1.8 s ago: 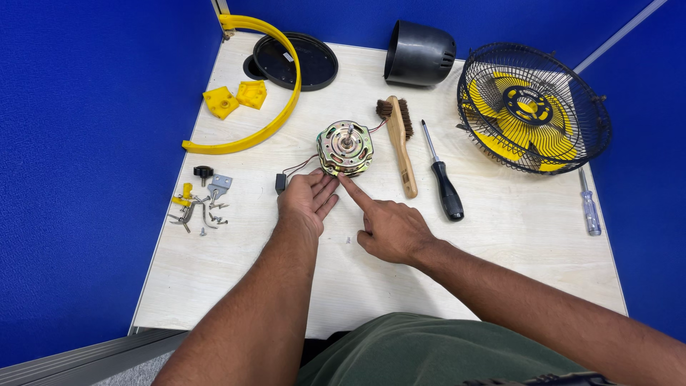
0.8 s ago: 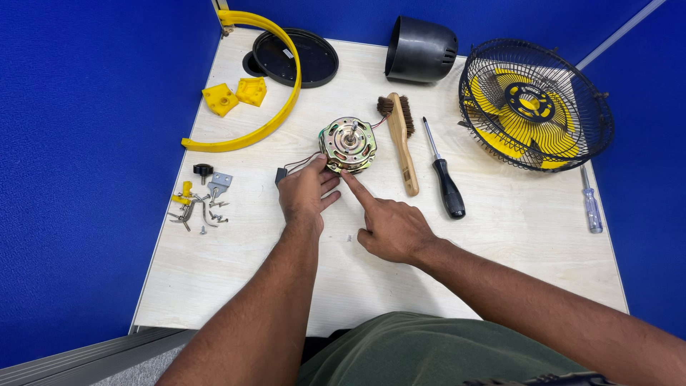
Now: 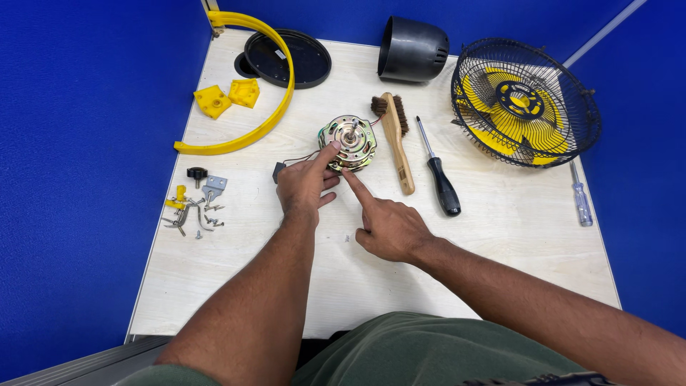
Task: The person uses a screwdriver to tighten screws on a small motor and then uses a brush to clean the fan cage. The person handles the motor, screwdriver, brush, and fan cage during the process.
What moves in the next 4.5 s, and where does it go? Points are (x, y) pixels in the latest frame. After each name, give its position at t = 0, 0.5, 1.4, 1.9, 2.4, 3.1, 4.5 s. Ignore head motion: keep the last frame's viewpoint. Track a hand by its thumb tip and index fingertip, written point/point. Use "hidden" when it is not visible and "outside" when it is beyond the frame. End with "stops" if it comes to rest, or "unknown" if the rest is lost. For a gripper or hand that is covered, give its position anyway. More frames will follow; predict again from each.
black-handled screwdriver: (437, 168) (425, 144) (437, 124) (388, 132) (380, 132) (404, 128) (386, 126)
right hand: (364, 235)/(349, 170) (413, 185)/(418, 155) (467, 120)/(504, 92) (401, 130)/(422, 77) (390, 131)/(406, 71) (424, 113)/(447, 70) (390, 115)/(416, 69)

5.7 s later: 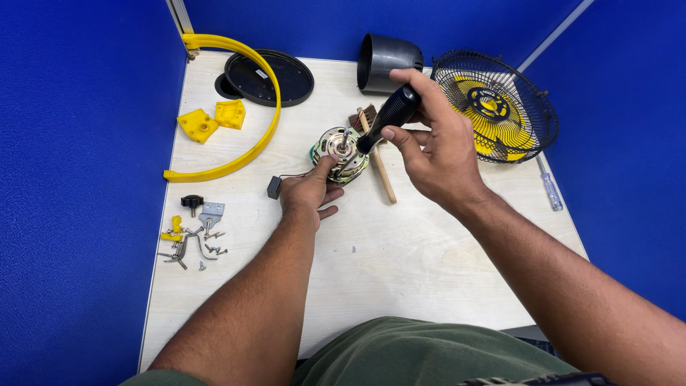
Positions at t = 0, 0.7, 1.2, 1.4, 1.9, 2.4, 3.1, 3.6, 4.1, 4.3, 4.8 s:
black-handled screwdriver: (373, 135) (376, 135) (376, 133) (368, 138) (378, 139) (376, 142) (379, 143) (362, 144) (360, 150) stops
right hand: (386, 127)/(393, 73) (392, 124)/(398, 65) (391, 123)/(397, 58) (384, 131)/(377, 68) (392, 129)/(406, 61) (392, 137)/(397, 71) (396, 138)/(405, 73) (372, 129)/(372, 82) (361, 132)/(355, 91) (380, 127)/(365, 88) (357, 140)/(353, 104)

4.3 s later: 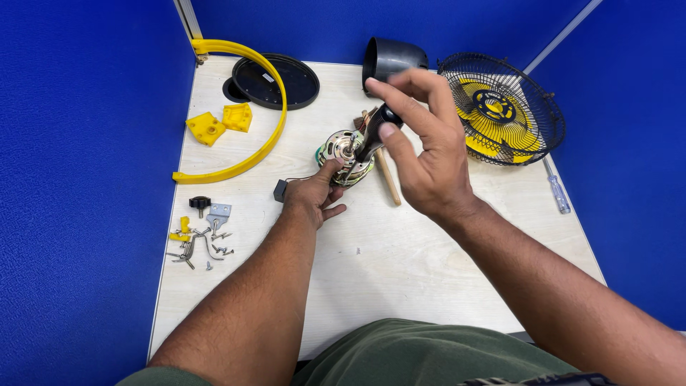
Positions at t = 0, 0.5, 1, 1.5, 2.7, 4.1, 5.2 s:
black-handled screwdriver: (369, 147) (371, 149) (377, 158) (371, 149) (386, 145) (377, 142) (378, 140)
right hand: (387, 126)/(373, 86) (365, 138)/(361, 103) (377, 137)/(378, 102) (378, 150)/(364, 95) (406, 119)/(400, 81) (396, 115)/(379, 84) (391, 117)/(379, 87)

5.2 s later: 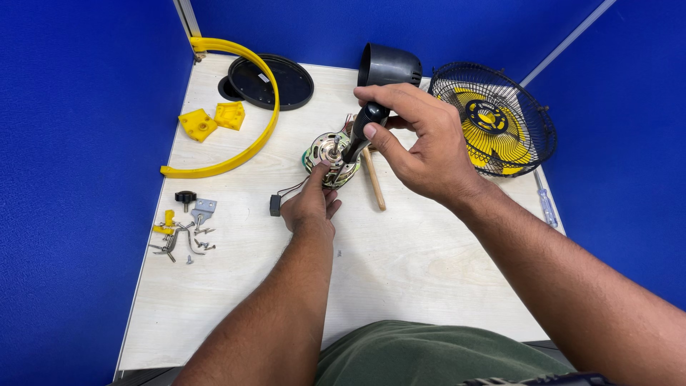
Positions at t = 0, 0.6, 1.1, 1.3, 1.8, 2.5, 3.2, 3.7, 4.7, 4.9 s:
right hand: (368, 124)/(357, 94) (366, 128)/(357, 97) (371, 128)/(357, 93) (361, 135)/(352, 93) (367, 124)/(352, 74) (353, 121)/(357, 89) (340, 137)/(332, 92) (367, 118)/(353, 76) (373, 116)/(370, 85) (366, 118)/(376, 93)

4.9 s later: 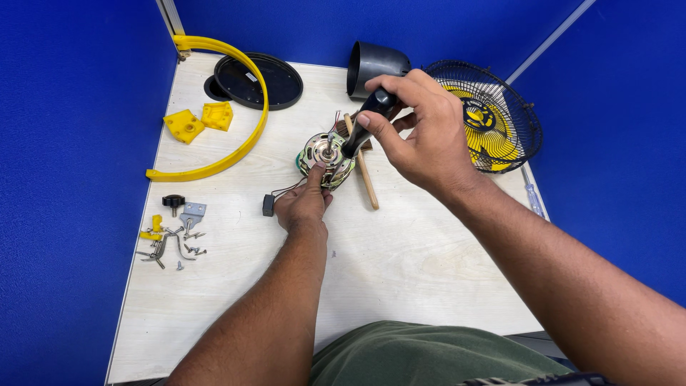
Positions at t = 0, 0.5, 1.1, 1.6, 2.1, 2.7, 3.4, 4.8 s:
black-handled screwdriver: (355, 143) (358, 155) (357, 152) (357, 153) (366, 150) (360, 156) (368, 151) (369, 151)
right hand: (359, 116)/(369, 92) (354, 134)/(392, 143) (360, 160)/(347, 126) (354, 152)/(353, 127) (369, 134)/(398, 134) (355, 135)/(364, 125) (380, 126)/(376, 114) (370, 116)/(372, 120)

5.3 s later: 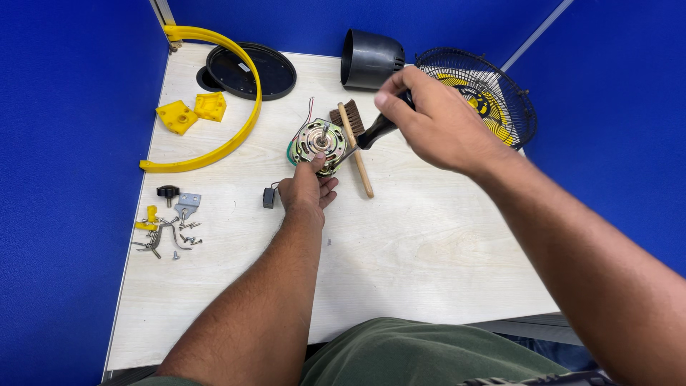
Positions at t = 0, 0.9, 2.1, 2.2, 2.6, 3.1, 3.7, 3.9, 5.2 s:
black-handled screwdriver: (371, 135) (366, 143) (357, 140) (357, 142) (364, 134) (364, 137) (369, 136) (367, 135) (369, 141)
right hand: (385, 99)/(392, 99) (368, 108)/(395, 123) (361, 136)/(372, 107) (355, 134)/(373, 108) (384, 113)/(395, 76) (364, 121)/(381, 106) (384, 134)/(375, 115) (380, 131)/(377, 106) (387, 136)/(377, 110)

